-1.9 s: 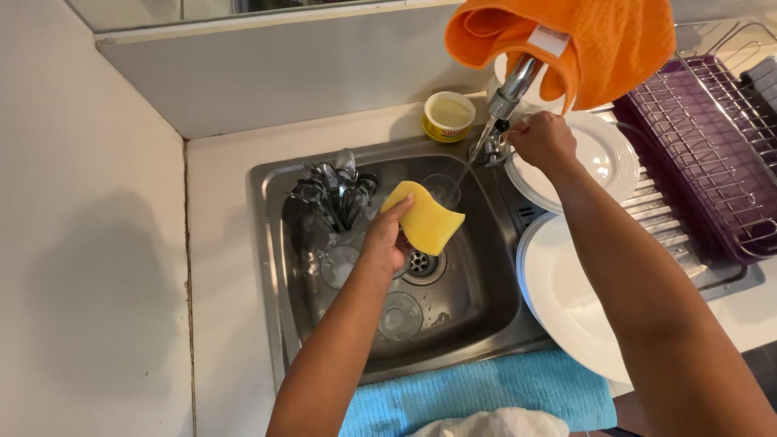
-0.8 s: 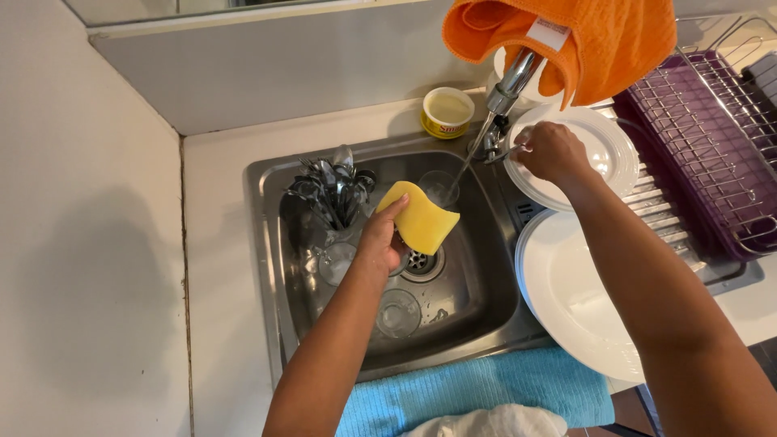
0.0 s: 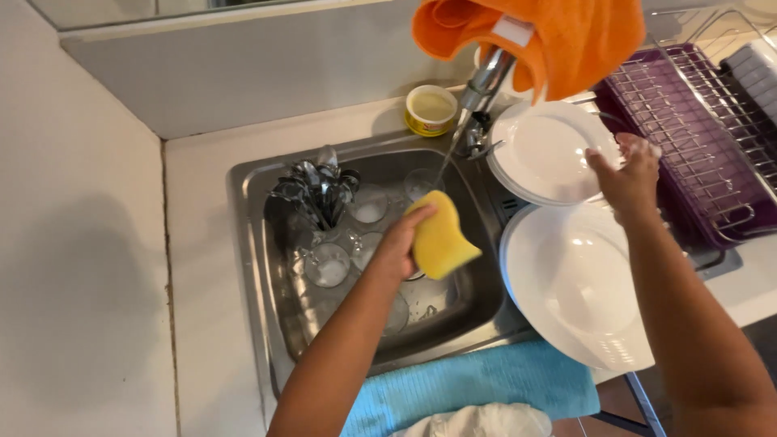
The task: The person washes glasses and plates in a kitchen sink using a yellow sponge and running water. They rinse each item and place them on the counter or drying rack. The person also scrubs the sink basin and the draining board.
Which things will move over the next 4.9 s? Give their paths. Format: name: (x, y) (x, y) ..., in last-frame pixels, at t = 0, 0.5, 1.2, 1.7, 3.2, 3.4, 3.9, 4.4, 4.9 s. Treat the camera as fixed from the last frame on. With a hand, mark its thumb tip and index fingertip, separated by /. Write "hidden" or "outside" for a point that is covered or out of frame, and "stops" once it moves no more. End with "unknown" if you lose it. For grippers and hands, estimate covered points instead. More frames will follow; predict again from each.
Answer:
yellow and green sponge: (441, 235) (511, 208) (521, 210) (450, 233) (425, 231) (425, 230) stops
stack of small white plates: (554, 152) (551, 155) (573, 148) stops
left hand: (436, 207)/(439, 210) (516, 167)/(516, 180) (527, 165)/(533, 177) (450, 191)/(454, 202) (414, 193)/(416, 205) (417, 192)/(419, 203) (419, 186)/(420, 199) (416, 188)/(415, 200) (413, 188)/(411, 198)
right hand: (591, 151)/(619, 139) (584, 154)/(586, 158) (614, 134)/(618, 132) (498, 149)/(499, 154) (492, 149)/(496, 149) (495, 148)/(495, 148) (496, 147)/(493, 150) (501, 128)/(502, 125) (485, 126)/(492, 115)

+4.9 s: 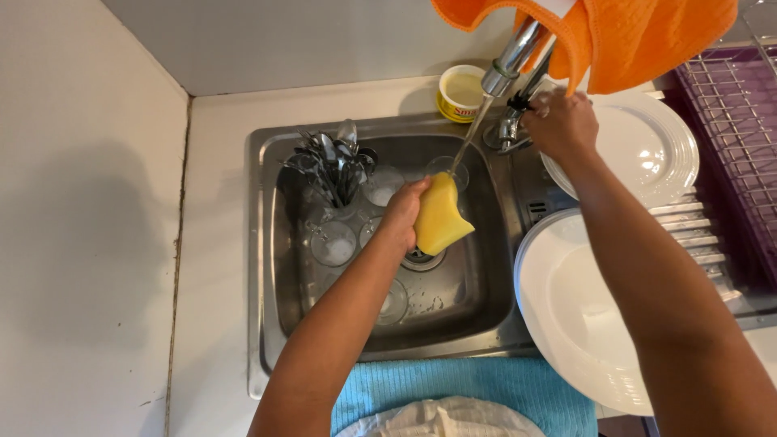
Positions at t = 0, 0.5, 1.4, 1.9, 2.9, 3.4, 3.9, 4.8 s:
yellow and green sponge: (441, 216) (454, 221) (442, 219) (441, 218) (525, 200) (518, 201) (488, 218) (447, 218)
black rubber tie strap: (520, 103) (530, 102) (529, 103) (538, 106) (540, 119) (537, 122) (523, 115) (517, 109)
left hand: (431, 175)/(429, 186) (446, 183)/(447, 190) (433, 180)/(434, 190) (436, 180)/(440, 191) (530, 154)/(535, 158) (530, 155)/(533, 152) (496, 174)/(502, 170) (448, 177)/(455, 173)
right hand: (524, 116)/(534, 104) (546, 117)/(551, 110) (531, 113)/(537, 108) (535, 137)/(542, 120) (541, 143)/(557, 137) (535, 153)/(549, 147) (526, 167)/(514, 151) (518, 142)/(542, 151)

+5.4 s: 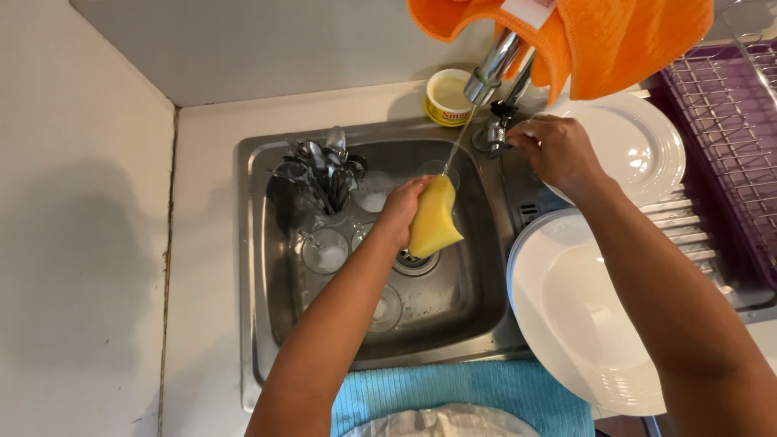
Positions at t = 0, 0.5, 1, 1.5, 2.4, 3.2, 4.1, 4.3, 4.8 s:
yellow and green sponge: (433, 217) (416, 221) (429, 220) (423, 220) (419, 178) hidden (417, 164) (433, 160) (422, 188)
left hand: (427, 177)/(434, 178) (407, 182)/(412, 184) (419, 179)/(426, 183) (412, 179)/(418, 184) (397, 158)/(410, 157) (420, 151)/(441, 162) (386, 138)/(426, 141) (406, 149)/(436, 152) (409, 168)/(423, 181)
right hand: (513, 138)/(510, 136) (520, 136)/(514, 137) (529, 141)/(517, 139) (525, 143)/(519, 139) (404, 180)/(426, 144) (437, 169)/(446, 151) (411, 169)/(420, 131) (409, 157)/(417, 150) (438, 160)/(430, 169)

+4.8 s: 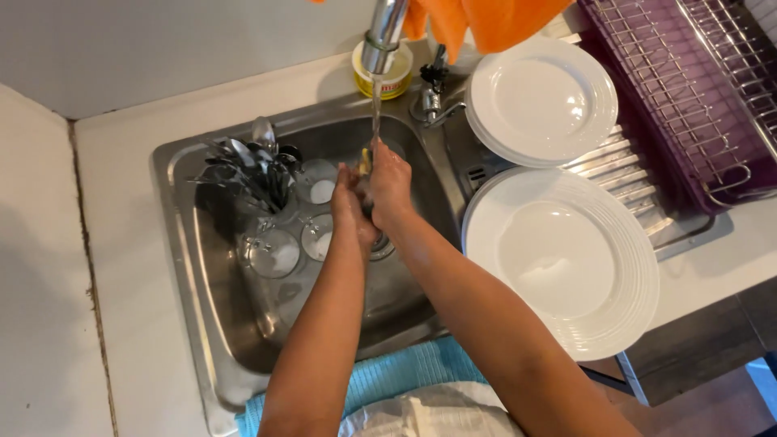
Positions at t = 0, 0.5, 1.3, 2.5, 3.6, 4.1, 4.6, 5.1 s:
yellow and green sponge: (364, 170) (358, 159) (364, 171) (383, 193) (389, 52) (378, 52) stops
left hand: (347, 151)/(366, 162) (347, 131)/(362, 137) (331, 150)/(357, 147) (366, 160)/(385, 161) (356, 159)/(368, 159) (370, 176)/(378, 173) (355, 172)/(362, 168) (368, 161)/(369, 155)
right hand: (374, 138)/(367, 149) (362, 132)/(359, 141) (371, 122)/(360, 153) (395, 136)/(385, 166) (423, 57)/(412, 26) (367, 162)/(372, 176) (372, 155)/(366, 153) (375, 146)/(370, 145)

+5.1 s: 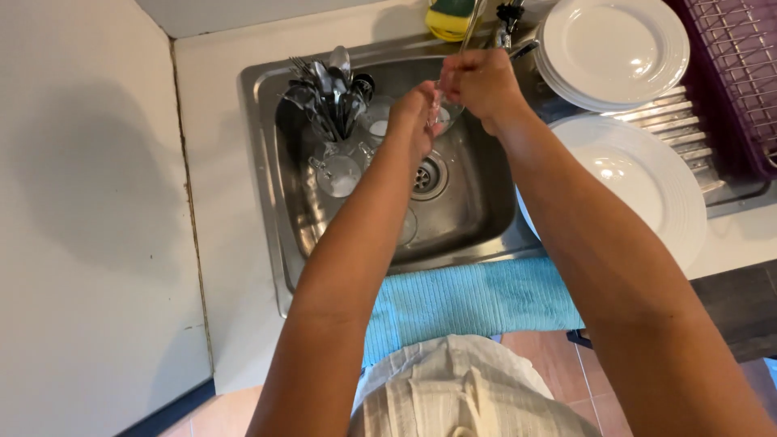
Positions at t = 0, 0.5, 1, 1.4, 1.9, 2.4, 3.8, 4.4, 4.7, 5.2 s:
left hand: (434, 94)/(436, 87) (442, 94)/(433, 90) (422, 95)/(427, 91) (417, 123)/(422, 119) (421, 122)/(422, 121) (423, 103)/(425, 99) (421, 117)/(424, 112) (425, 113)/(425, 104) (424, 111)/(424, 102) (408, 113)/(406, 111)
right hand: (447, 74)/(443, 73) (459, 72)/(449, 74) (434, 71)/(422, 75) (422, 101)/(416, 104) (431, 106)/(433, 111) (430, 99)/(426, 93) (440, 109)/(433, 106) (438, 96)/(431, 92) (433, 95)/(425, 92) (422, 103)/(417, 104)

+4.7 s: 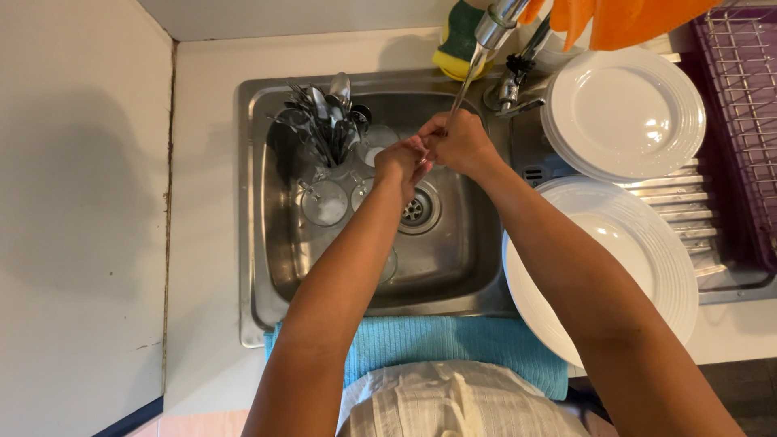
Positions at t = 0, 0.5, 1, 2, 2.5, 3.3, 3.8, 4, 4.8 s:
glass full of cutlery: (324, 126) (324, 126) (326, 129) (329, 125) (320, 117) (198, 6) (155, 13) (151, 13) (160, 22)
clear glass mug: (376, 147) (376, 147) (376, 147) (376, 145) (379, 131) (315, 23) (276, 27) (268, 25) (267, 25)
left hand: (420, 150)/(422, 140) (403, 151)/(402, 147) (337, 177)/(325, 166) (344, 166)/(336, 162) (342, 160)/(333, 158) (253, 68)/(237, 75) (215, 71)/(206, 80) (212, 66)/(206, 79) (222, 63)/(211, 75)
right hand: (428, 139)/(421, 135) (417, 143)/(413, 142) (402, 162)/(400, 157) (391, 162)/(391, 166) (397, 149)/(397, 155) (322, 49)/(326, 52) (291, 47)/(292, 46) (294, 35)/(286, 32) (353, 104)/(357, 100)

